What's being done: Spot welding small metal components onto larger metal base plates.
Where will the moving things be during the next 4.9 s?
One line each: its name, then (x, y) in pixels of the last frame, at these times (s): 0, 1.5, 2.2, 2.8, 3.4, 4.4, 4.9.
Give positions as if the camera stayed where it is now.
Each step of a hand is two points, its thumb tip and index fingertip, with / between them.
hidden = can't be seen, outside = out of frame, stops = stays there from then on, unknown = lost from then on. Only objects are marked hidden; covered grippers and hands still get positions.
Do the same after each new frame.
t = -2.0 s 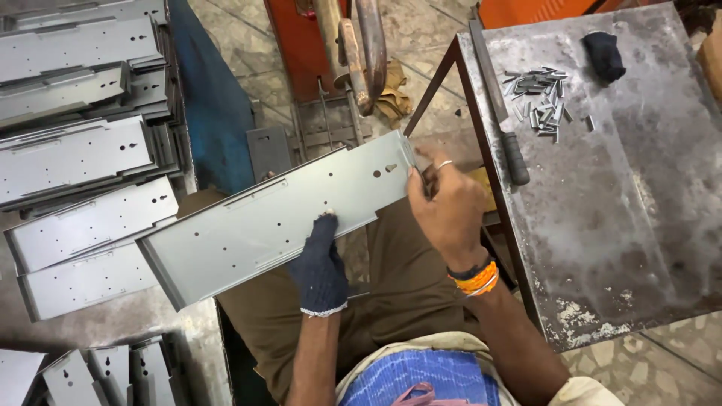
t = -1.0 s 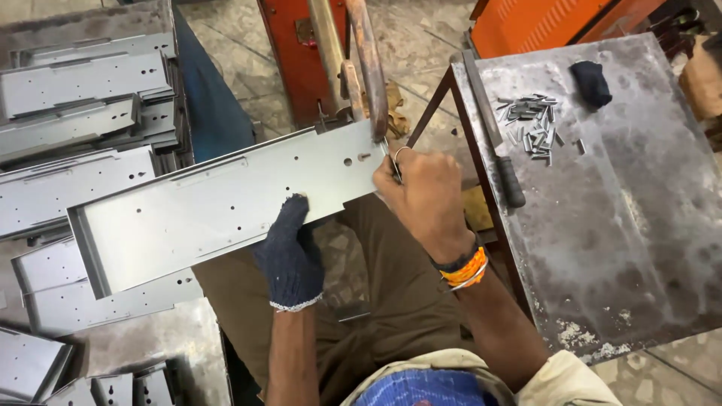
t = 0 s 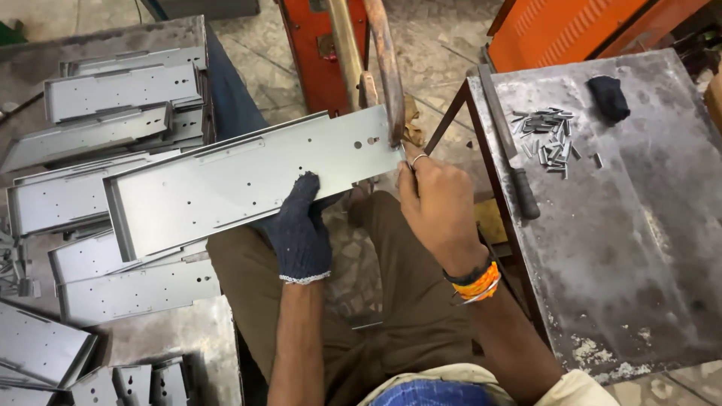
grey metal base plate: (255, 183) outside stops
grey metal base plate: (141, 291) (141, 291) (136, 296) (225, 247) (435, 209) (410, 208) (414, 204)
flat metal strip tool: (405, 158) (239, 280) (265, 249) (411, 206) (578, 159) (552, 163) (598, 174)
left hand: (316, 203)/(316, 182) (219, 330)/(222, 328) (194, 304)/(178, 306) (226, 262)/(228, 261) (406, 255)/(410, 230) (380, 228)/(374, 217) (388, 247)/(387, 224)
right hand: (403, 165)/(406, 154) (250, 285)/(259, 283) (277, 254)/(283, 257) (422, 215)/(417, 217) (563, 165)/(573, 160) (550, 169)/(558, 169) (583, 176)/(599, 174)

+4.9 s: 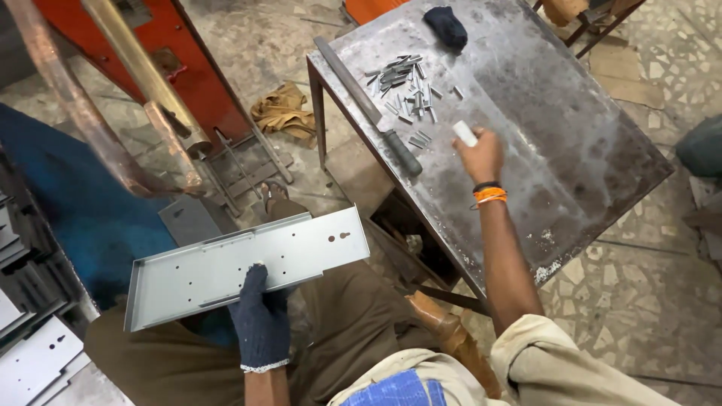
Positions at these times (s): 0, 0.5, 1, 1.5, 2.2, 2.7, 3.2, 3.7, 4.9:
grey metal base plate: (248, 267) (247, 269) (248, 266) (233, 280) (187, 325) (149, 357) (82, 376) outside outside
flat metal strip tool: (465, 134) (427, 137) (424, 139) (354, 193) (246, 288) (266, 259) (286, 230) (231, 233) (217, 230)
small metal channel piece: hidden hidden hidden hidden hidden (309, 202) (260, 204) (203, 208) hidden
left hand: (278, 291)/(265, 269) (265, 272)/(251, 258) (284, 291)/(278, 263) (286, 273)/(283, 259) (267, 287)/(264, 276) (246, 314)/(240, 295) (225, 320)/(212, 310) (165, 312)/(156, 300) (142, 300)/(130, 279)
right hand: (452, 140)/(467, 133) (426, 144)/(429, 139) (426, 146)/(429, 139) (340, 201)/(357, 205) (265, 293)/(259, 282) (318, 222)/(332, 204) (276, 226)/(279, 212) (208, 231)/(226, 224) (204, 234)/(202, 210)

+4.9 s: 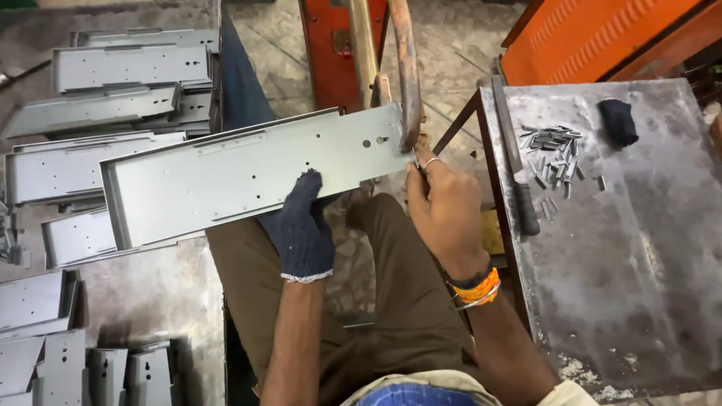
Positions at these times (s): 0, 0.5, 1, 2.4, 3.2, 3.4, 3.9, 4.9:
grey metal base plate: (255, 176) (243, 207) (160, 405) outside outside outside hidden hidden
grey metal base plate: (81, 235) (81, 235) (81, 235) (99, 254) (106, 262) (188, 260) (328, 223) (419, 208)
flat metal strip tool: (419, 169) hidden hidden (245, 276) (305, 221) (336, 209) (449, 192) (572, 174)
left hand: (311, 200)/(316, 179) (310, 200)/(303, 185) (216, 351)/(201, 354) (169, 254)/(181, 261) (179, 276)/(166, 257) (232, 264)/(235, 258) (342, 252)/(347, 233) (395, 247)/(402, 228)
right hand: (410, 168)/(413, 149) (405, 181)/(412, 169) (275, 294)/(289, 292) (258, 281)/(274, 279) (320, 228)/(317, 225) (343, 219)/(343, 221) (450, 201)/(451, 200) (566, 182)/(568, 187)

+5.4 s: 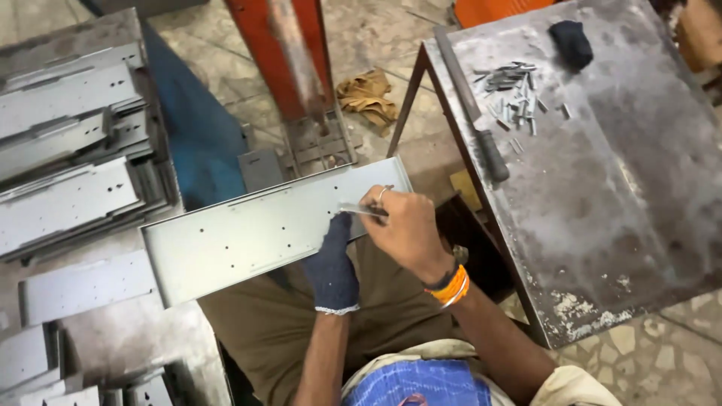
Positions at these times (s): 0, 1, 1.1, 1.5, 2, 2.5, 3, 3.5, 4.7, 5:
grey metal base plate: (276, 231) (234, 265) (239, 261) (221, 260) (137, 243) (104, 244) (114, 236) (125, 228) (119, 216) (117, 221)
flat metal strip tool: (362, 210) (331, 224) (342, 219) (386, 200) (343, 161) (332, 161) (333, 163) (337, 154) hidden hidden
small metal channel piece: hidden hidden (378, 176) (371, 174) (330, 140) (320, 144) (323, 146) (327, 138) hidden hidden
left hand: (339, 227)/(336, 215) (324, 242)/(323, 229) (319, 252)/(323, 229) (308, 259)/(313, 227) (272, 222)/(276, 197) (258, 225)/(263, 200) (262, 229)/(263, 199) (264, 219)/(264, 189) (257, 199)/(254, 172) (247, 191)/(244, 179)
right hand: (360, 211)/(368, 206) (342, 226)/(339, 215) (370, 202)/(379, 188) (377, 192)/(383, 183) (332, 157)/(336, 145) (321, 159)/(339, 169) (320, 166)/(337, 168) (330, 157)/(347, 166) (325, 162)/(336, 171) (325, 176)/(334, 178)

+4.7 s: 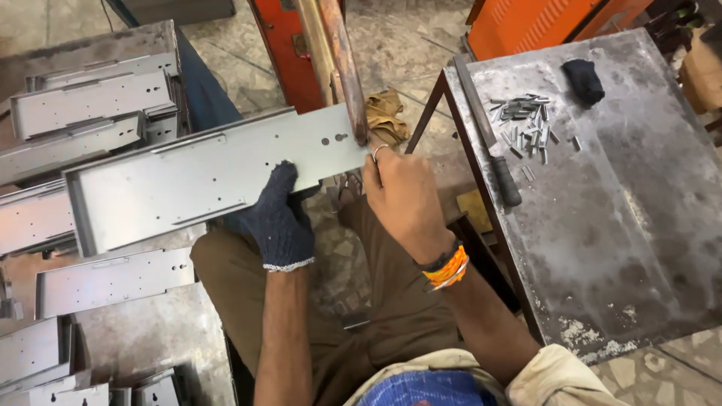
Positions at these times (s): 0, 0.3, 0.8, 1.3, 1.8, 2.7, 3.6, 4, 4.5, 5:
grey metal base plate: (220, 180) (216, 185) (222, 183) (178, 223) outside outside hidden hidden hidden hidden
grey metal base plate: (115, 282) (115, 282) (115, 282) (115, 282) (115, 282) (86, 306) (125, 294) (292, 218) (383, 187) (360, 208)
flat metal strip tool: hidden hidden (379, 161) (363, 186) (263, 278) (262, 290) (332, 231) (489, 181) (535, 164) (467, 176)
small metal channel piece: hidden hidden (372, 146) (354, 153) hidden hidden hidden hidden hidden hidden
left hand: (293, 192)/(293, 166) (285, 183)/(281, 171) (301, 193)/(301, 179) (283, 222)/(286, 200) (189, 337)/(186, 331) (159, 296)/(168, 306) (201, 307)/(188, 296) (324, 245)/(325, 228) (369, 235)/(382, 208) (379, 230)/(390, 210)
right hand: (367, 158)/(375, 168) (365, 171)/(373, 175) (378, 174)/(381, 169) (359, 187)/(362, 175) (280, 288)/(292, 281) (280, 296)/(279, 289) (344, 240)/(342, 229) (483, 194)/(491, 188) (532, 165)/(543, 160) (446, 182)/(450, 183)

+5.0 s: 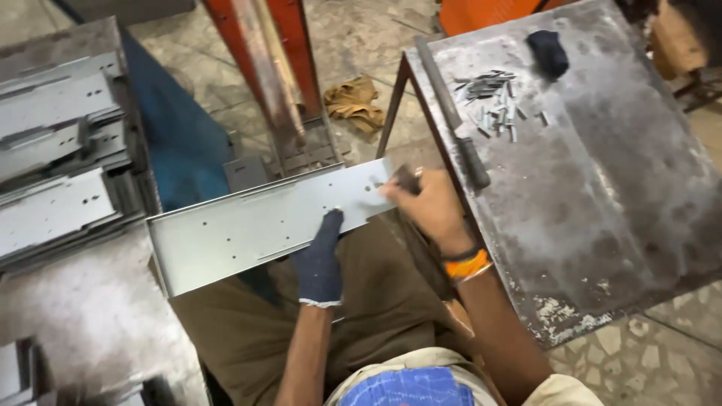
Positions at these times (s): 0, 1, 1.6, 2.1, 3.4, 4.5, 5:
grey metal base plate: (273, 227) (263, 245) (227, 258) (181, 259) (155, 226) (131, 260) outside
flat metal strip tool: (406, 179) (316, 236) (374, 208) (343, 199) (320, 169) (296, 206) (196, 311)
small metal channel piece: hidden hidden (358, 181) (326, 173) (307, 148) (287, 169) hidden
left hand: (327, 236)/(336, 215) (323, 252)/(326, 236) (298, 269)/(300, 241) (268, 266)/(267, 241) (244, 228)/(240, 207) (224, 257)/(214, 233) outside
right hand: (384, 187)/(390, 187) (328, 240)/(325, 233) (366, 201)/(369, 187) (334, 195)/(334, 176) (311, 165)/(331, 177) (283, 206)/(283, 183) (217, 314)/(216, 305)

